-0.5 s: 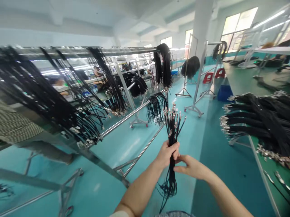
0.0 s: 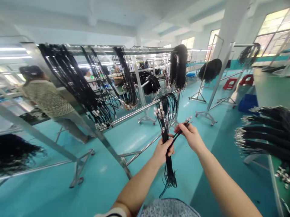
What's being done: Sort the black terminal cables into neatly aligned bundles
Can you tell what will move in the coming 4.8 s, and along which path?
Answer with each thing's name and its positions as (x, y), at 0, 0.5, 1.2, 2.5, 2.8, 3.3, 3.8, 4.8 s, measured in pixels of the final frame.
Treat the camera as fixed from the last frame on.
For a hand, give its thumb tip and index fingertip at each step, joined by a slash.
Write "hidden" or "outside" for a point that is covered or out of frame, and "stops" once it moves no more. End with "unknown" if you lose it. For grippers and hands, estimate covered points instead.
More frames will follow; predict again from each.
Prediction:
bundle of black terminal cables: (168, 148) (169, 155) (166, 152) (168, 156) (166, 157) (160, 161) (166, 154) (169, 157)
left hand: (174, 137)/(174, 139) (176, 145)/(171, 147) (172, 145)/(169, 149) (170, 151)/(177, 161) (170, 145)/(176, 146) (158, 133)/(158, 137) (172, 143)/(168, 145) (171, 149)/(170, 156)
right hand: (178, 123)/(177, 127) (183, 142)/(185, 140) (175, 125)/(180, 128) (174, 136)/(175, 135) (171, 133)/(172, 138) (186, 134)/(188, 137) (164, 140)/(169, 144) (168, 130)/(172, 131)

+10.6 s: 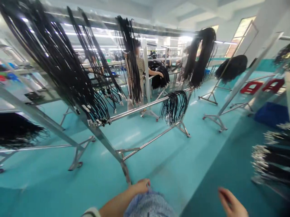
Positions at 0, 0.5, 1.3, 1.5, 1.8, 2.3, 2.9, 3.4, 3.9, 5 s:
bundle of black terminal cables: (170, 107) (170, 107) (169, 102) (168, 95) (164, 105) (159, 118) (153, 109) (163, 117) (183, 125) (185, 163)
left hand: (147, 191)/(149, 188) (144, 170)/(145, 167) (164, 115)/(166, 117) (157, 96)/(165, 98) (150, 92)/(158, 92) (154, 91)/(154, 92) (156, 97)/(155, 99) (165, 104)/(166, 106) (185, 121)/(184, 122) (200, 174)/(199, 174)

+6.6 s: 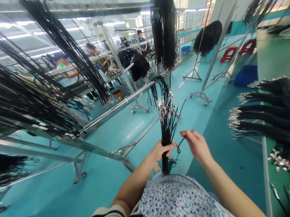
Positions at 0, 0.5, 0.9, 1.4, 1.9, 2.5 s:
bundle of black terminal cables: (167, 139) (171, 147) (164, 141) (167, 142) (165, 139) (166, 139)
left hand: (174, 146)/(174, 147) (173, 160)/(174, 162) (171, 145)/(169, 150) (174, 147)/(172, 152) (171, 138)/(173, 138) (174, 141)/(172, 142)
right hand: (188, 131)/(187, 135) (197, 108)/(192, 112) (196, 115)/(193, 114) (179, 112)/(180, 118) (182, 115)/(181, 116) (180, 122)/(179, 119)

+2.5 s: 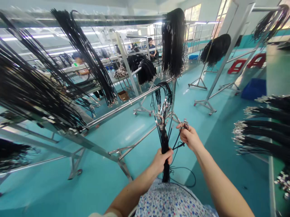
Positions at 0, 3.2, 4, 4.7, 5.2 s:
bundle of black terminal cables: (165, 146) hidden (116, 160) (124, 162) (111, 162)
right hand: (181, 130)/(180, 127) (158, 140)/(156, 143) (121, 140)/(125, 147) (128, 137)/(135, 139) (125, 141)/(129, 150)

